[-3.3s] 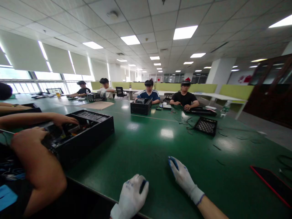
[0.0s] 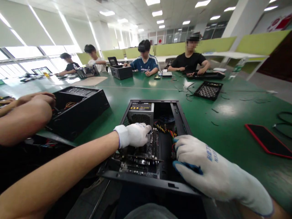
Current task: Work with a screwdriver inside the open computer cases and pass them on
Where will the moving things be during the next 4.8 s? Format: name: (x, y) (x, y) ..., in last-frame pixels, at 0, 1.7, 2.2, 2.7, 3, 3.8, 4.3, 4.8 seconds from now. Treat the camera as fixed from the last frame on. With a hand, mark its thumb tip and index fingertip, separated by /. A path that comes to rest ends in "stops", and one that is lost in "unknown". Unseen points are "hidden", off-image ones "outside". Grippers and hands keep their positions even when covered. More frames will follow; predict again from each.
black computer case with dark motherboard: (150, 143) hidden hidden (154, 144) (154, 144) (154, 145) (153, 141) (110, 119)
left hand: (146, 137)/(148, 133) (144, 137)/(146, 133) (144, 137)/(146, 133) (145, 142)/(147, 135) (143, 141)/(149, 133) (149, 143)/(152, 130) (152, 137)/(145, 140) (132, 157)/(133, 151)

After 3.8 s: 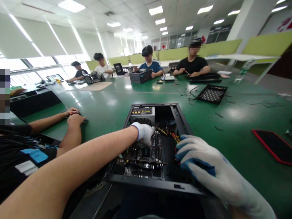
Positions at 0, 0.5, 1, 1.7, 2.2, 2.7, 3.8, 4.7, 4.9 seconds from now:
black computer case with dark motherboard: (154, 149) (155, 144) (114, 123) (73, 116) stops
black computer case with green motherboard: (141, 76) (141, 76) (141, 76) (141, 76) (145, 89) (144, 93) (149, 138) (157, 154) (156, 154)
CPU cooler with light blue fan: hidden hidden hidden hidden hidden (142, 91) (142, 91) (156, 136) (160, 135)
left hand: (150, 147)/(153, 134) (150, 140)/(144, 143) (132, 160)/(133, 154) (131, 145)/(131, 146) unknown
right hand: (188, 170)/(183, 165) (190, 157)/(196, 136) (122, 120)/(135, 109) (143, 105)/(149, 96) (148, 94)/(151, 87) (147, 97)/(150, 93) (155, 175)/(163, 172) (152, 148)/(152, 145) (157, 147)/(162, 147)

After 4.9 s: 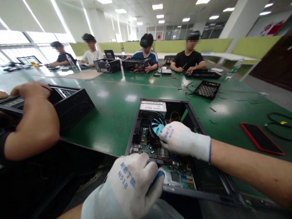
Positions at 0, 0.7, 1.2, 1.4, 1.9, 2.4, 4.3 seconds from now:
CPU cooler with light blue fan: (158, 128) (173, 121) (173, 121) (172, 122) (170, 119) (169, 120) (173, 121)
left hand: (161, 175)/(151, 180) (159, 174)/(152, 180) (158, 173)/(151, 179) (157, 172)/(151, 177) (165, 142)/(161, 137) (154, 142)/(159, 133) (157, 140)/(159, 133)
right hand: (161, 140)/(166, 141) (175, 128)/(180, 130) (176, 128)/(181, 126) (176, 129)/(181, 128) (173, 125)/(178, 123) (173, 127)/(177, 125) (176, 127)/(178, 127)

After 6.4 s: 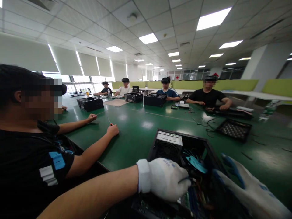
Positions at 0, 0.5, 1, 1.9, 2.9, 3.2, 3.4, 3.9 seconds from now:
black computer case with green motherboard: hidden (164, 171) (123, 144) (97, 126) stops
large black computer case with blue motherboard: (155, 100) (155, 100) (155, 100) (154, 113) (160, 124) (165, 131) (168, 136) (172, 147)
left hand: (191, 186)/(181, 187) (167, 204)/(165, 199) (156, 186)/(155, 170) unknown

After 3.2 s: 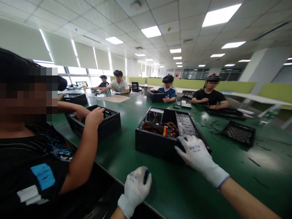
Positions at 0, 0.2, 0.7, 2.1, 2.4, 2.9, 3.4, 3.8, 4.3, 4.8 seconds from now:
large black computer case with blue motherboard: (170, 133) (177, 139) (187, 158) (211, 192) (216, 200) (208, 196) (206, 191) (193, 193) stops
small black CPU cooler fan: hidden hidden (180, 162) (180, 162) (180, 162) (171, 158) (189, 153) (189, 150) stops
left hand: (149, 173)/(148, 170) (150, 174)/(149, 172) (164, 188)/(163, 177) outside outside outside (192, 211)/(186, 214) (172, 164)/(173, 160) (171, 168)/(175, 162) (173, 165)/(172, 160)
right hand: (176, 145)/(179, 138) (184, 156)/(186, 147) (202, 188)/(201, 175) outside (202, 176)/(209, 174) (169, 169)/(172, 157) (187, 162)/(192, 153) (187, 159)/(192, 151) (187, 160)/(190, 151) (187, 160)/(188, 151)

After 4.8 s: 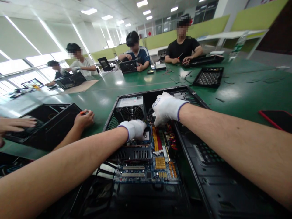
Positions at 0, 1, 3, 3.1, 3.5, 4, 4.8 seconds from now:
large black computer case with blue motherboard: (163, 153) (163, 153) (100, 141) (87, 137) (49, 124) stops
black computer case with black cooler: (129, 66) (129, 66) (129, 66) (129, 66) (129, 66) (124, 85) (119, 130)
small black CPU cooler fan: (152, 116) (153, 116) (79, 127) (79, 127) hidden hidden hidden
left hand: (145, 135)/(143, 131) (146, 137)/(146, 130) (88, 161)/(98, 160) (114, 177)/(117, 175) (119, 154)/(120, 151) (120, 153)/(121, 155) (112, 164)/(113, 166)
right hand: (154, 126)/(157, 116) (155, 126)/(157, 115) (131, 110)/(137, 110) unknown

